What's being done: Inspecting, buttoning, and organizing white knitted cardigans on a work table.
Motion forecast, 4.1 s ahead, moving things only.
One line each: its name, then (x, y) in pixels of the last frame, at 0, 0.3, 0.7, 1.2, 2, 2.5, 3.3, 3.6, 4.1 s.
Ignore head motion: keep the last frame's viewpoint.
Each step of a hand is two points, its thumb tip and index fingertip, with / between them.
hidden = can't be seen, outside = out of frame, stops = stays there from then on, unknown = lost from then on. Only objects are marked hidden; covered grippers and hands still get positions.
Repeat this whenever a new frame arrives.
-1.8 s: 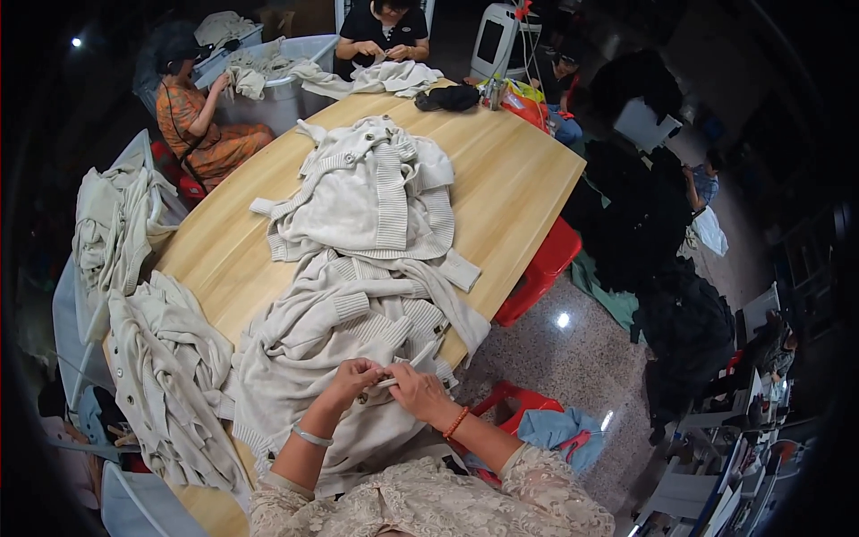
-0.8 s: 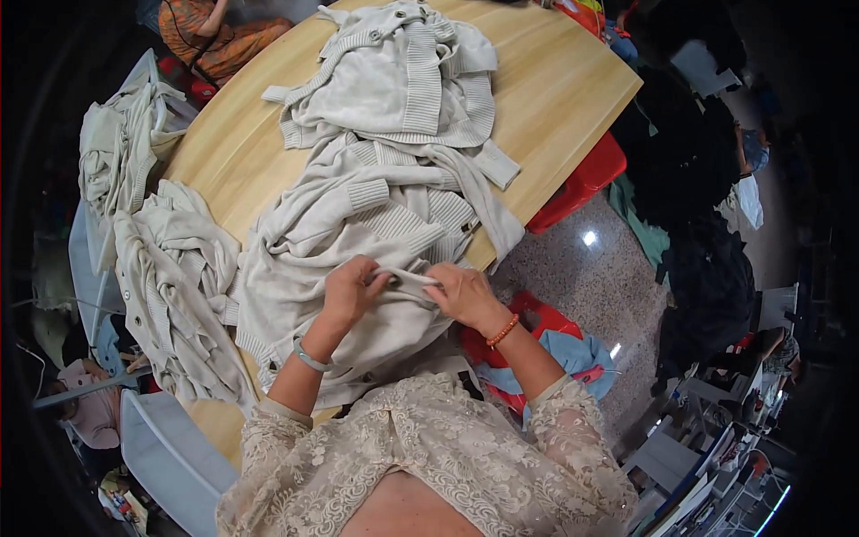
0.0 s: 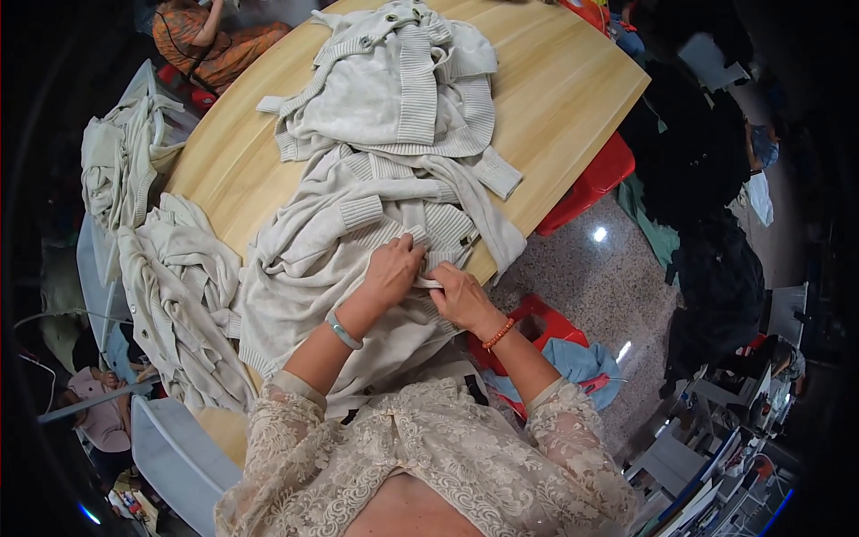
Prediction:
white knitted cardigan with dark buttons: (349, 282) (348, 282) (347, 282) (343, 286) (312, 306) (308, 319) (442, 369) (341, 289) (344, 335)
left hand: (416, 266)/(417, 259) (425, 266)/(422, 265) (429, 264)/(428, 266) (411, 280)/(418, 266) (336, 327)/(326, 315) (291, 374)/(273, 362) (369, 431)/(318, 347) (326, 336)/(318, 290) (407, 388)/(421, 365)
right hand: (434, 290)/(434, 279) (438, 295)/(438, 284) (438, 288)/(438, 269) (429, 284)/(424, 261) (418, 276)/(422, 272) (346, 355)/(321, 321) (460, 310)/(488, 195) (418, 392)/(404, 292) (348, 366)/(351, 310)

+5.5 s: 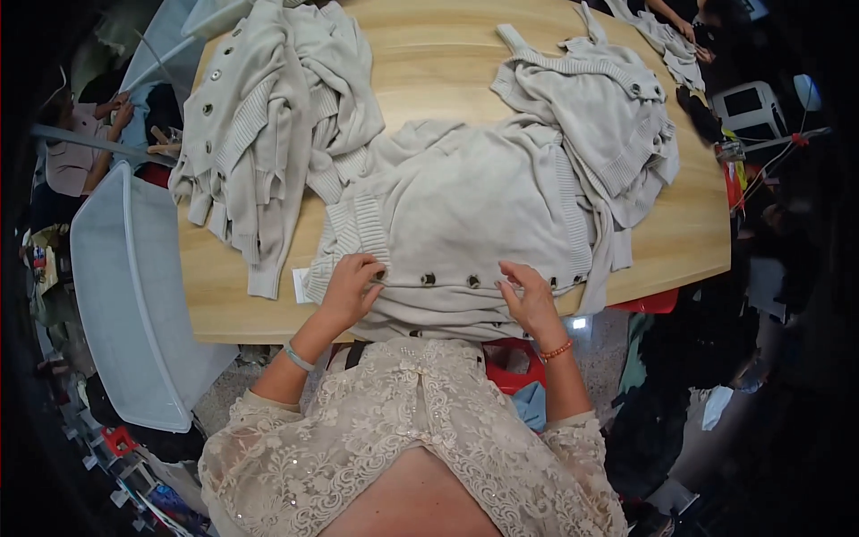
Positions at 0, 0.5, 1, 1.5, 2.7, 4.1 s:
white knitted cardigan with dark buttons: (463, 222) (463, 222) (479, 212) (474, 216) (475, 244) (468, 233)
left hand: (379, 287)/(381, 266) (368, 279)/(383, 259) (348, 222)/(361, 207) (343, 208)/(355, 191) (366, 294)/(375, 285) (372, 226)/(369, 216)
right hand: (501, 285)/(505, 267) (416, 292)/(414, 279) (474, 260)/(472, 237) (611, 217)/(616, 195) (640, 322)/(644, 310) (389, 261)/(388, 252)

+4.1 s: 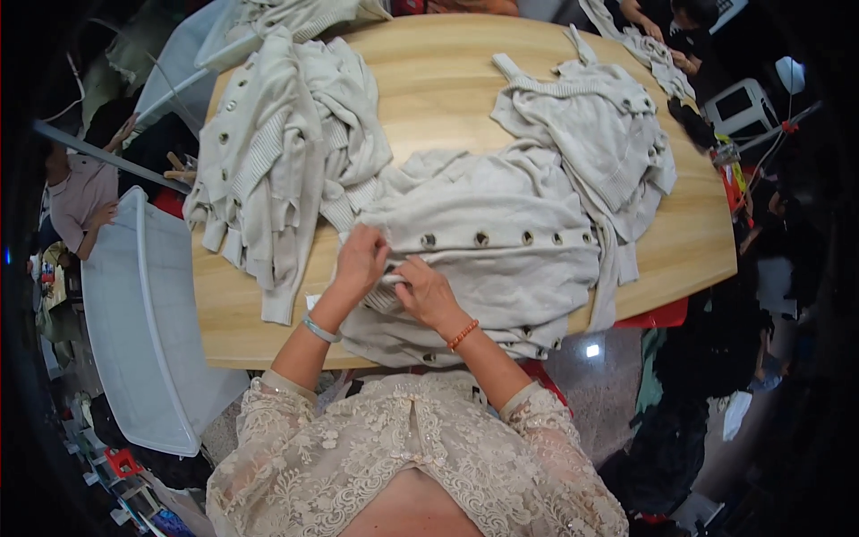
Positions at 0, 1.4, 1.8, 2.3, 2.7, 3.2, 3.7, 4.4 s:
white knitted cardigan with dark buttons: (476, 255) (461, 249) (466, 252) (465, 248) (468, 243) (465, 244) (468, 240) (470, 239)
left hand: (384, 251)/(381, 242) (400, 281)/(404, 266) (389, 275)/(394, 270) (431, 255)/(439, 242) (447, 260)/(444, 259) (451, 265)/(447, 267) (435, 276)/(438, 270) (450, 268)/(459, 257)
right hand: (401, 284)/(400, 276) (412, 284)/(412, 265) (414, 286)/(407, 277) (441, 278)/(438, 270) (449, 276)/(450, 269) (450, 284)/(453, 264) (457, 282)/(447, 268) (489, 282)/(488, 275)

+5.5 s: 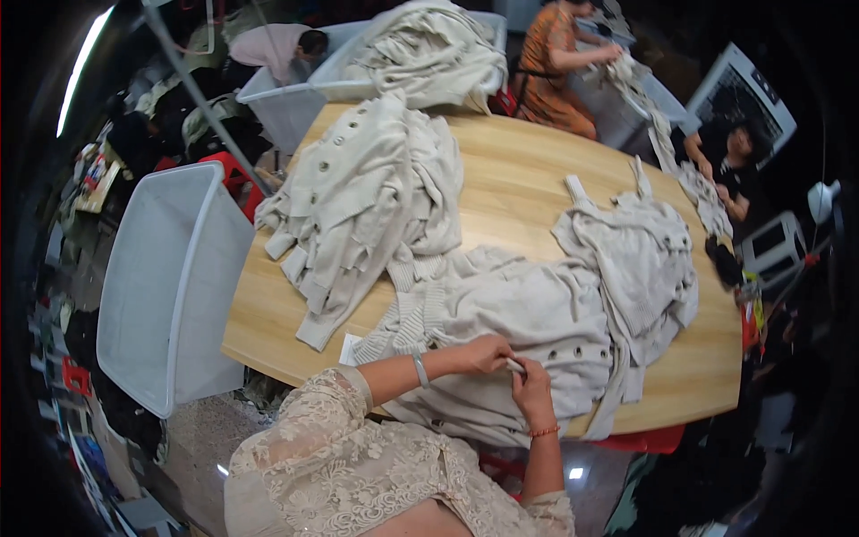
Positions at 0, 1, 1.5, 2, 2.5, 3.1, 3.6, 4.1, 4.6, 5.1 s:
white knitted cardigan with dark buttons: (499, 329) (512, 328) (508, 324) (507, 331) (505, 325) (512, 327) (523, 336) (517, 328) stops
left hand: (504, 364)/(512, 359) (545, 366)/(548, 361) (549, 367)/(546, 363) (546, 366)/(543, 363) (538, 371)/(539, 365) (533, 368)/(534, 364) (556, 371)/(557, 370) (574, 378)/(570, 380) (565, 389)/(567, 384) (558, 387)/(561, 385)
right hand: (517, 372)/(518, 359) (538, 387)/(544, 384) (550, 376)/(556, 367) (548, 378)/(552, 361) (551, 379)/(550, 369) (555, 389)/(559, 381) (571, 394)/(574, 388) (573, 394)/(583, 378) (572, 394)/(576, 382) (573, 397)/(571, 391)

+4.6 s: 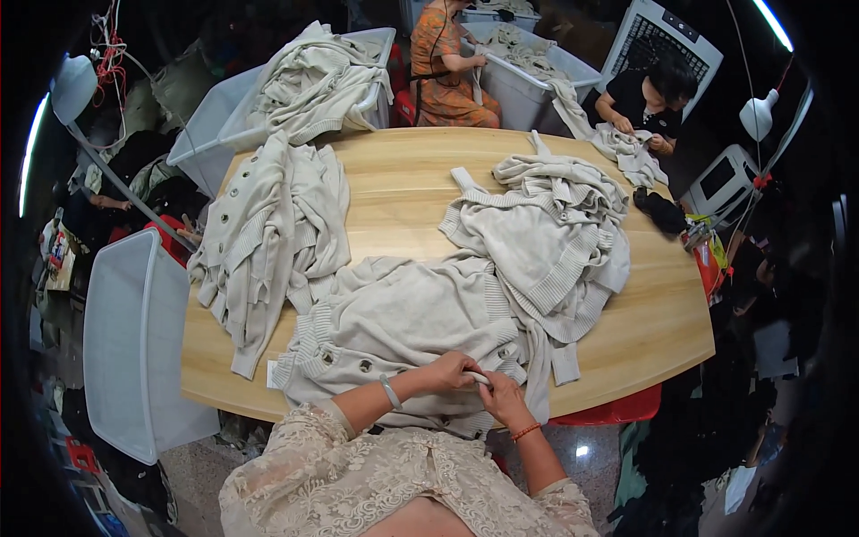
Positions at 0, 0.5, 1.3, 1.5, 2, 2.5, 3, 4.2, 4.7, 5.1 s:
white knitted cardigan with dark buttons: (409, 329) (410, 327) (411, 328) (413, 327) (420, 335) (420, 332) (413, 327) (410, 337) (415, 347) (547, 409)
left hand: (474, 382)/(478, 376) (467, 380)/(473, 378) (465, 381)/(468, 379) (464, 381)/(464, 379) (471, 387)/(454, 377) (495, 368)/(496, 365) (509, 376)/(505, 378) (471, 391)/(473, 369) (495, 418)/(519, 390) (494, 430)/(521, 381)
right hand: (483, 386)/(484, 373) (487, 388)/(483, 383) (480, 391)/(482, 388) (479, 391)/(483, 391) (489, 407)/(495, 404) (505, 399)/(511, 395) (503, 391)/(511, 380) (520, 387)/(517, 386) (487, 384)/(490, 353) (500, 394)/(505, 366)

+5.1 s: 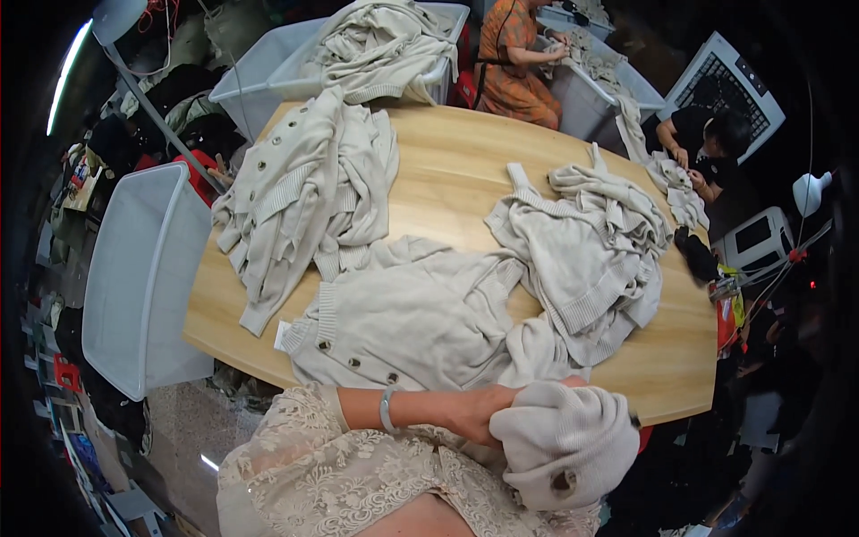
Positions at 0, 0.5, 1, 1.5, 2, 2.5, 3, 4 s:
white knitted cardigan with dark buttons: (564, 436) (476, 95) hidden hidden hidden hidden hidden hidden
white knitted cardigan with dark buttons: (403, 329) (403, 329) (403, 329) (403, 329) (406, 324) (408, 326) (416, 342) (398, 332)
left hand: (506, 445)/(545, 403) (407, 9)/(426, 7) (372, 299)/(373, 290) (328, 349)/(336, 327) (345, 334)/(346, 335) (302, 264)/(310, 258) (299, 336)/(295, 320) (349, 335)/(350, 329)
right hand: (524, 413)/(536, 386) (543, 331)/(542, 320) (481, 367)/(482, 358) (391, 393)/(388, 377) (361, 378)/(365, 343) (572, 317)/(573, 299) (480, 389)/(490, 372) (447, 346)/(445, 326)

